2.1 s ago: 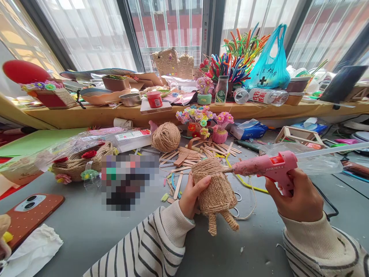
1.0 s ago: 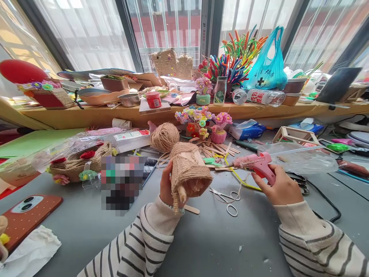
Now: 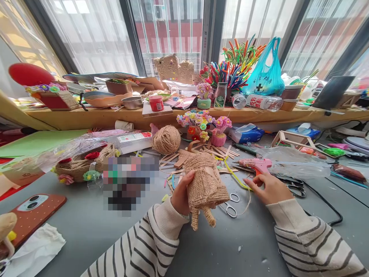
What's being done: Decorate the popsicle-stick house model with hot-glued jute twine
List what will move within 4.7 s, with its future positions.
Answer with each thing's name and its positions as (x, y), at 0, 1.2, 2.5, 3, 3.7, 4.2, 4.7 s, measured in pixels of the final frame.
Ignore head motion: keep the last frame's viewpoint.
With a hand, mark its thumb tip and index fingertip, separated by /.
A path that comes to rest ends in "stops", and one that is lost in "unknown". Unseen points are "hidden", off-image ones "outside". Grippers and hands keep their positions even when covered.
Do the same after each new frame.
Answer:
twine-wrapped house model: (205, 183) (218, 202) (216, 201) (216, 201) (217, 201) (220, 209) (221, 209)
strand of jute twine: (247, 204) (254, 191) (237, 194) (236, 192) (237, 189) (240, 198) (240, 200)
left hand: (195, 170)/(206, 172) (219, 192)/(213, 174) (217, 186)/(213, 174) (217, 187)/(211, 174) (216, 186)/(221, 177) (212, 196)/(216, 172) (216, 199)/(218, 171)
right hand: (248, 177)/(255, 185) (257, 174)/(255, 173) (243, 197)/(240, 199) (244, 194)/(241, 196) (243, 190)/(241, 191) (244, 196)/(246, 200) (243, 198)/(246, 204)

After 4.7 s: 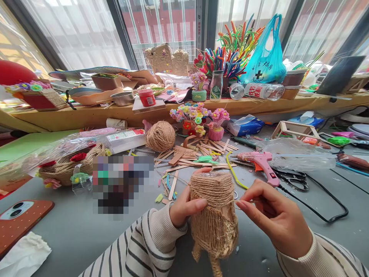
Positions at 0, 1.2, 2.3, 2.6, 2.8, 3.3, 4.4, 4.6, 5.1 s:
twine-wrapped house model: (213, 214) (214, 215) (214, 215) (213, 215) (212, 215) (212, 214) (198, 187) (194, 182) (186, 176)
strand of jute twine: (235, 202) (234, 202) (234, 201) (233, 201) (233, 201) (233, 201) (234, 188) (229, 178) (224, 182)
left hand: (207, 204)/(211, 170) (209, 207)/(212, 170) (208, 204)/(211, 171) (209, 205)/(211, 171) (210, 206)/(211, 171) (209, 204)/(211, 172) (185, 169)/(203, 169) (183, 167)/(197, 166) (171, 162)/(188, 155)
right hand: (238, 201)/(241, 206) (235, 202)/(242, 208) (235, 199)/(242, 207) (234, 200)/(242, 207) (233, 200)/(240, 207) (233, 200)/(239, 206) (239, 189)/(241, 197) (234, 190)/(234, 193) (229, 199)/(233, 195)

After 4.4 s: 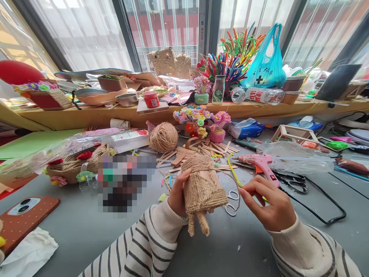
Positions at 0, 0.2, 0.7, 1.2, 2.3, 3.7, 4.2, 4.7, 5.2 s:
twine-wrapped house model: (202, 185) (199, 181) (190, 175) (194, 179) (188, 175) (209, 199) stops
small silver scissors: (231, 202) (231, 202) (231, 202) (239, 203) (242, 204) (243, 219) stops
strand of jute twine: (236, 187) (230, 179) (240, 186) stops
left hand: (190, 168)/(207, 169) (189, 166)/(201, 166) (176, 161)/(192, 155) (182, 163)/(192, 156) (175, 160)/(189, 156) (200, 187)/(198, 159) (202, 188)/(203, 162) (202, 188)/(209, 165) (201, 189)/(211, 167)
right hand: (241, 188)/(243, 196) (236, 190)/(236, 193) (231, 199)/(235, 195) (249, 207)/(247, 205) (231, 198)/(249, 215) (255, 234)/(251, 243) (255, 234)/(252, 248) (255, 237)/(250, 247) (251, 231)/(258, 241)

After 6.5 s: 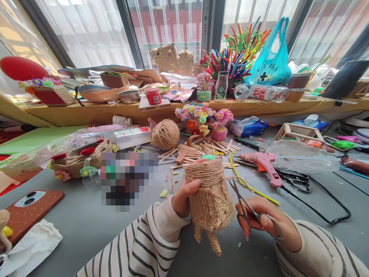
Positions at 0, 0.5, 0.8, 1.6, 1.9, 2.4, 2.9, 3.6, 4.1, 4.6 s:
left hand: (200, 181)/(214, 165) (201, 184)/(213, 164) (203, 185)/(212, 163) (207, 189)/(213, 162) (205, 187)/(212, 162) (206, 189)/(211, 162) (203, 186)/(211, 162) stops
right hand: (264, 221)/(253, 242) (253, 236)/(246, 236) (249, 239)/(245, 232) (244, 235)/(252, 233) (243, 234)/(255, 233) (246, 229)/(258, 231) (242, 226)/(260, 230) (248, 231)/(255, 235) (249, 231)/(257, 237) (242, 226)/(259, 231)

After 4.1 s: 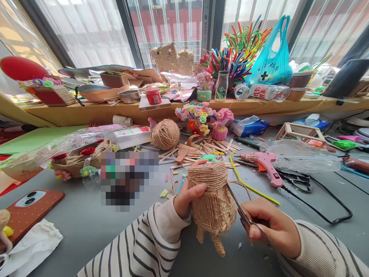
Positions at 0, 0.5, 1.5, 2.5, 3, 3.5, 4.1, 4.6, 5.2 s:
small silver scissors: (243, 215) (243, 214) (244, 213) (249, 214) stops
right hand: (249, 232)/(257, 237) (243, 227)/(259, 232) (247, 228)/(259, 233) (253, 227)/(265, 229) (257, 228)/(266, 234) (254, 222)/(268, 230) (253, 223)/(267, 230) (257, 226)/(264, 237) (256, 226)/(268, 226)

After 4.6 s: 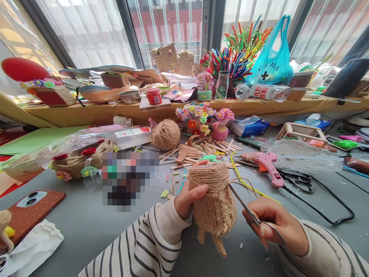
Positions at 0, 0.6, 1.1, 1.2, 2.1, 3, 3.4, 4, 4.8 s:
small silver scissors: (253, 215) (252, 216) (257, 216) (256, 216) (255, 216) (256, 216) (256, 216) (264, 191) (237, 180)
strand of jute twine: (244, 180) (244, 180) (244, 180) (244, 180) (244, 180) (244, 180) (244, 180) (244, 180) (240, 196)
left hand: (207, 189)/(213, 163) (205, 187)/(212, 162) (208, 189)/(216, 165) (208, 188)/(215, 165) (206, 186)/(215, 163) (205, 187)/(214, 164) (206, 187)/(214, 164) (197, 176)/(216, 175) (202, 178)/(216, 182)
right hand: (259, 228)/(266, 238) (257, 227)/(270, 227) (263, 226)/(271, 229) (263, 226)/(270, 228) (261, 232)/(273, 227) (261, 226)/(272, 228) (262, 225)/(272, 232) (266, 199)/(262, 215) (243, 196)/(235, 194)

